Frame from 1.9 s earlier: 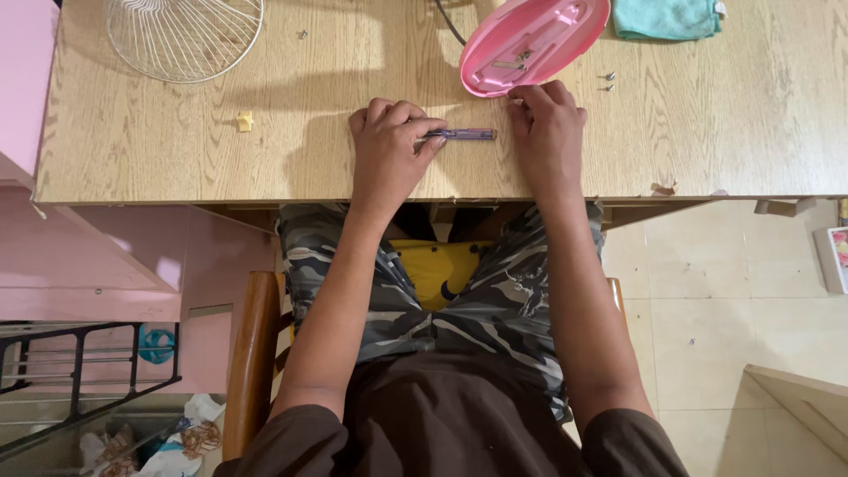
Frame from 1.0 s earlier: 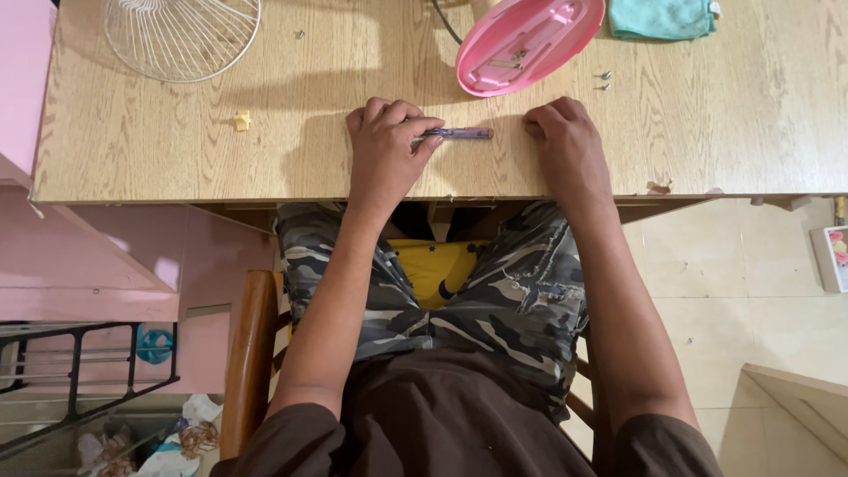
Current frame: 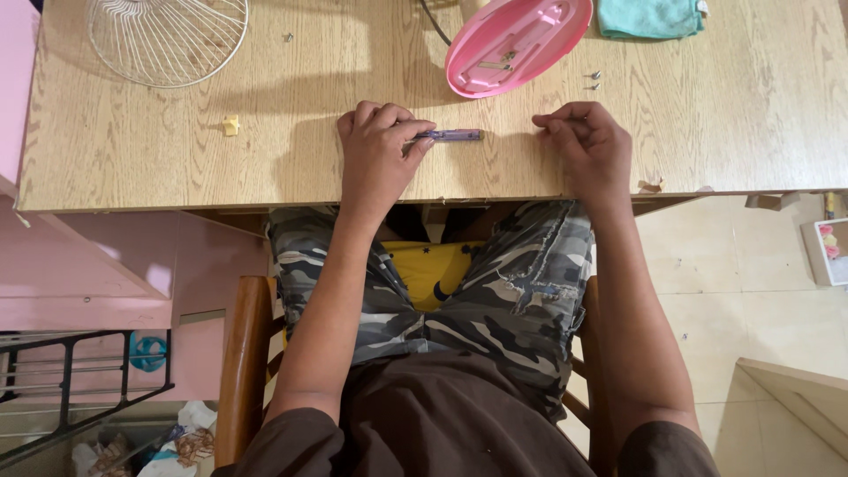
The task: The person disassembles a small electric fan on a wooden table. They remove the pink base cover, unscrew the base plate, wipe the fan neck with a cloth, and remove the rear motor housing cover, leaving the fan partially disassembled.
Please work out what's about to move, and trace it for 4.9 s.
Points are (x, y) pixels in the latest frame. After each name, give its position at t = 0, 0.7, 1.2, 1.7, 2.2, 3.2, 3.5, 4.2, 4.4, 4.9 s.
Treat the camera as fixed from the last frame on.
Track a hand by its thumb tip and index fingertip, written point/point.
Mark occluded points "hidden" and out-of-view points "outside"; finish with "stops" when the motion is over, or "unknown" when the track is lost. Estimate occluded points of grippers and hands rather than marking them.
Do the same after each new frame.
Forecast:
purple tester screwdriver: (440, 135) (447, 136) (507, 127) (505, 133) (505, 134) (484, 133) stops
pink round base cover: (518, 40) (518, 40) (518, 40) (518, 40) (518, 40) (527, 52) (476, 62) (154, 200) (128, 211) (137, 176)
small silver screw: (561, 120) (592, 112) (595, 86) stops
left hand: (434, 144)/(430, 129) (437, 142)/(435, 130) (500, 135)/(496, 121) (498, 143)/(497, 121) (493, 141)/(493, 124) (461, 61)/(460, 51) (395, 65)/(388, 56) (126, 273)/(64, 160) (110, 280)/(60, 186) (139, 238)/(67, 173)
right hand: (553, 123)/(554, 115) (598, 117)/(601, 112) (600, 91)/(609, 81) (604, 105)/(620, 76) (540, 140)/(543, 125) (582, 47)/(581, 49) (549, 63)/(548, 64) (230, 218)/(209, 209) (186, 224)/(163, 216) (184, 216)/(170, 204)

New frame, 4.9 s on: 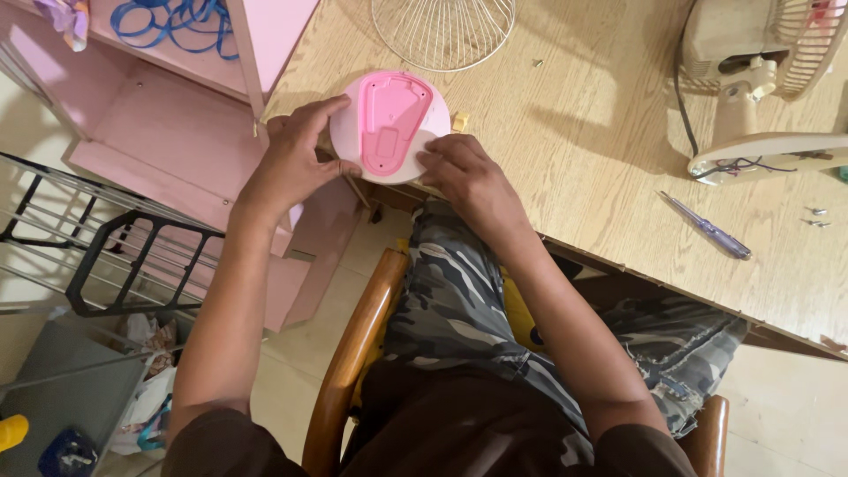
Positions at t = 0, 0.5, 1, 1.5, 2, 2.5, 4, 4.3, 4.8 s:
pink round base cover: (390, 126) (392, 120) (402, 114) stops
cream fan body with base plate: (749, 119) (749, 119) (749, 119) (761, 139) (718, 132) (715, 131) (749, 137) stops
short wide-head screw: hidden hidden hidden hidden hidden hidden (717, 231) outside outside
left hand: (359, 176)/(344, 101) (386, 164)/(388, 123) (580, 208)/(601, 180) (742, 157)/(764, 118) (677, 137)/(704, 120) (668, 154)/(691, 115) (682, 207)/(700, 179) (689, 220)/(700, 200) (689, 221)/(696, 211)
right hand: (426, 182)/(422, 167) (451, 182)/(445, 166) (654, 212)/(654, 201) (773, 204)/(807, 172) (733, 208)/(768, 170) (736, 216)/(759, 187) (682, 214)/(694, 212) (807, 229)/(825, 221) (814, 235)/(826, 220)

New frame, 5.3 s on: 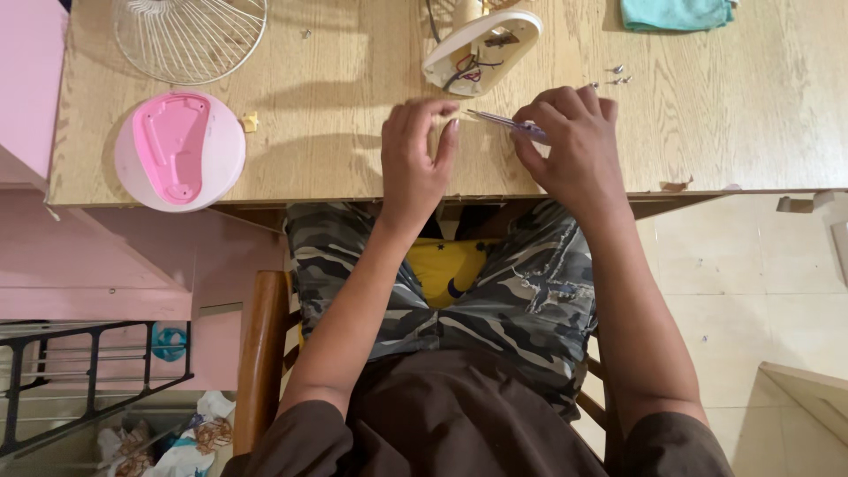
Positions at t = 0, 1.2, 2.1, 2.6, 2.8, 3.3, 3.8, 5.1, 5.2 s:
purple tester screwdriver: (514, 125) (514, 125) (514, 122) (534, 116) stops
cream fan body with base plate: (477, 34) (481, 23) (482, 33) (483, 34) (502, 42) (512, 45) stops
left hand: (461, 120)/(457, 105) (504, 49)/(488, 13) (476, 54)/(476, 18) (472, 53)/(474, 18) (486, 64)/(497, 28) (502, 72)/(518, 31) stops
right hand: (519, 130)/(525, 124) (508, 94)/(502, 43) (527, 149)/(532, 119) (541, 137)/(551, 127) (533, 142)/(546, 130) (539, 144)/(548, 130) (537, 142)/(545, 127) (530, 145)/(544, 129) (529, 144)/(544, 128)

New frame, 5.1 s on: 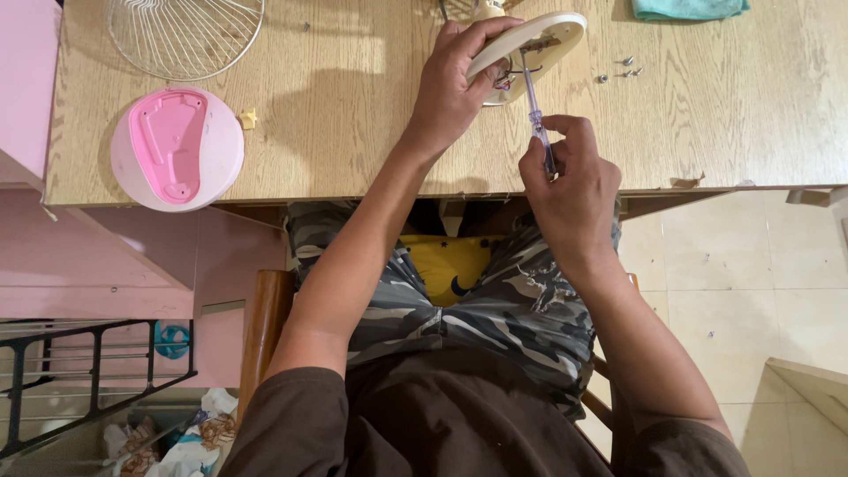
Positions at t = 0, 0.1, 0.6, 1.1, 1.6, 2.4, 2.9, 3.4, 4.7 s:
left hand: (501, 67)/(517, 28) (501, 66)/(517, 29) (503, 64)/(517, 26) (502, 65)/(516, 27) (503, 68)/(516, 27) (502, 68)/(515, 28) (496, 52)/(498, 7) (520, 140)/(545, 106) (516, 145)/(547, 114)
right hand: (534, 143)/(549, 127) (534, 143)/(549, 126) (534, 143)/(549, 127) (533, 142)/(548, 126) (529, 143)/(545, 127) (521, 141)/(529, 133) (545, 128)/(555, 120) (523, 145)/(542, 134) (524, 169)/(530, 184)

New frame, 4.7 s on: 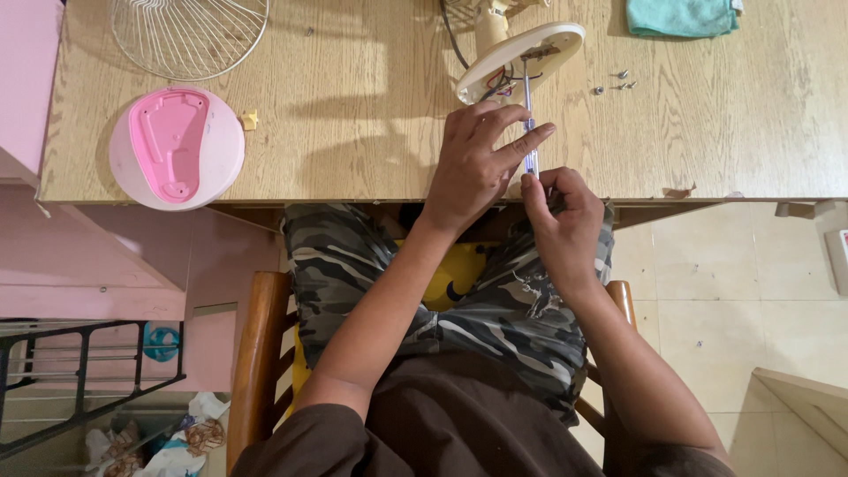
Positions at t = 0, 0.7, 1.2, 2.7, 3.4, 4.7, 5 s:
left hand: (519, 153)/(551, 124) (526, 153)/(544, 129) (522, 147)/(539, 127) (525, 144)/(541, 122) (520, 143)/(539, 118) (525, 140)/(539, 115) (525, 138)/(542, 109)

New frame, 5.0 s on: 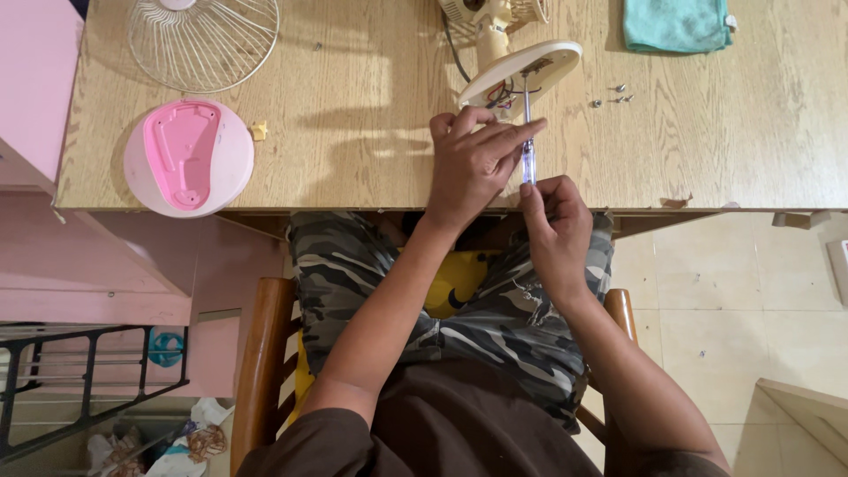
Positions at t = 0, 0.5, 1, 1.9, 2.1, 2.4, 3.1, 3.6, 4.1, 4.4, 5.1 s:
purple tester screwdriver: (527, 133) (527, 138) (527, 139) (526, 143) (526, 145) (527, 162) (568, 163) (551, 163) stops
left hand: (525, 147)/(541, 119) (522, 150)/(542, 124) (523, 149)/(539, 124) (523, 156)/(537, 133) (524, 155)/(536, 133) (514, 164)/(523, 146) (542, 172)/(545, 158) (511, 133)/(503, 116) (519, 93)/(507, 73) (516, 90)/(508, 75) (519, 92)/(512, 79)
right hand: (526, 188)/(529, 197) (522, 189)/(529, 200) (523, 189)/(526, 202) (523, 193)/(533, 199) (523, 195)/(537, 198) (556, 187)/(564, 179) (599, 172)/(610, 149) (607, 159)/(613, 140) (556, 90)/(566, 66) (531, 88)/(541, 76) (526, 88)/(532, 76)

